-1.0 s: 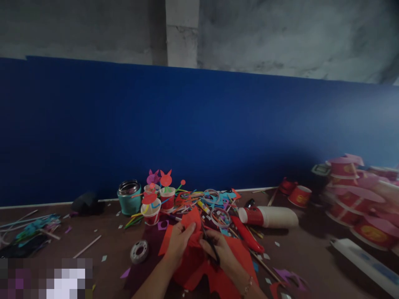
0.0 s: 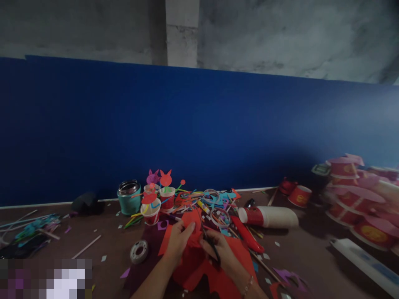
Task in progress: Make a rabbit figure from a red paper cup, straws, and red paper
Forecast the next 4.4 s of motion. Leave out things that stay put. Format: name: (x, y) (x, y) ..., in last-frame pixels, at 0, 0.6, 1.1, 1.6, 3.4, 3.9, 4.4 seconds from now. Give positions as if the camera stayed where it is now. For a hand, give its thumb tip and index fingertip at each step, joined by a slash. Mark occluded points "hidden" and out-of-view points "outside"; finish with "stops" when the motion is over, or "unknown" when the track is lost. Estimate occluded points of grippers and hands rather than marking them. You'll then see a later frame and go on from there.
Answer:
right hand: (198, 239)/(205, 247) (197, 240)/(203, 247) (197, 240)/(204, 247) (197, 240)/(202, 241) (197, 240)/(202, 229) stops

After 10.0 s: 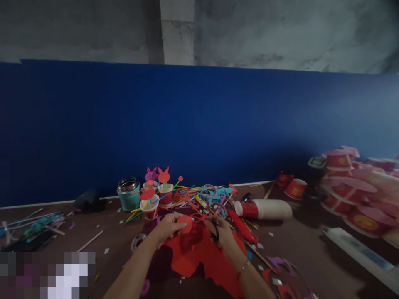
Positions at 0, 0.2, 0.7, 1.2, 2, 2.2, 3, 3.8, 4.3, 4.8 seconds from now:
small red paper cutout: (185, 223) (179, 241) (185, 237) (185, 236) hidden hidden hidden hidden hidden hidden
left hand: (189, 224)/(188, 225) (183, 245)/(180, 241) (182, 247)/(185, 241) (179, 246)/(182, 242) (186, 228)/(189, 230) (183, 229)/(185, 233) (142, 285)/(151, 277) (141, 285)/(148, 282) (219, 288)/(217, 284) (184, 247)/(192, 245)
right hand: (204, 220)/(208, 222) (211, 214)/(213, 219) (210, 215)/(213, 221) (208, 216)/(212, 221) (209, 217)/(212, 221) (209, 217)/(212, 222) (206, 224)/(210, 224) (208, 223)/(216, 227) stops

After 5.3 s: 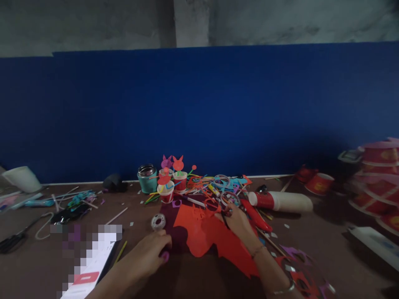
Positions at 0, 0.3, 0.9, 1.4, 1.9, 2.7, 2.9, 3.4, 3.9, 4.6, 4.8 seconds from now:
black-handled scissors: (224, 213) (223, 213) (224, 212) (221, 211) (219, 213) (213, 219) (213, 219) (213, 219) (213, 219) (214, 220) (216, 215)
red paper cup: (262, 200) (262, 200) (262, 200) (262, 200) (262, 200) (260, 198) (258, 198) (243, 192) (208, 199) (190, 202) (190, 202)
stack of nested paper cups: (287, 203) (287, 203) (287, 203) (287, 203) (287, 203) (287, 203) (287, 203) (278, 201) (272, 202) stops
left hand: (163, 257)/(170, 254) (163, 257)/(167, 256) (161, 258)/(168, 255) (161, 259)/(165, 263) (172, 230)/(176, 231) (205, 216)/(207, 220) (205, 216)/(207, 221) (205, 215)/(207, 219) (193, 201)/(203, 206) (189, 198)/(193, 198) (190, 199)/(194, 200)
right hand: (219, 214)/(226, 213) (218, 212)/(224, 213) (220, 211)/(224, 213) (220, 212)/(223, 213) (222, 217)/(222, 215) (250, 204)/(243, 192) (258, 201)/(250, 191) (242, 197)/(237, 186) (211, 211)/(201, 195) (222, 213)/(216, 208) (219, 222)/(213, 209)

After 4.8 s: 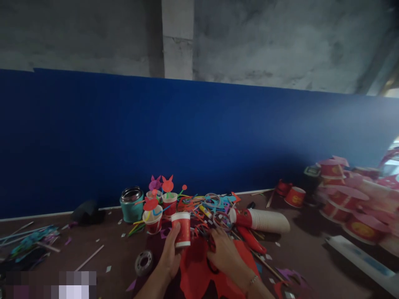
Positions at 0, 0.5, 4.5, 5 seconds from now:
black-handled scissors: (211, 243) (212, 238) (211, 254) (210, 258)
left hand: (182, 225)/(185, 226) (187, 228)/(177, 214) (187, 234)/(191, 236) (186, 233)/(191, 236)
right hand: (213, 250)/(206, 234) (215, 238)/(209, 217) (206, 254)/(195, 240) (203, 258)/(194, 240)

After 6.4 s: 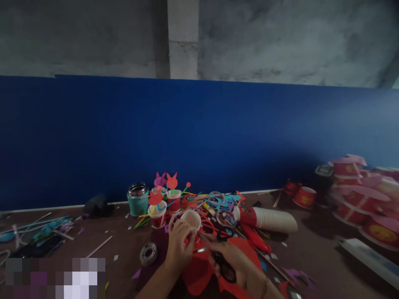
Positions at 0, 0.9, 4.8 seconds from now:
black-handled scissors: (216, 256) (216, 255) (217, 240)
left hand: (193, 231)/(198, 235) (190, 228)/(193, 229) (197, 227)/(190, 213)

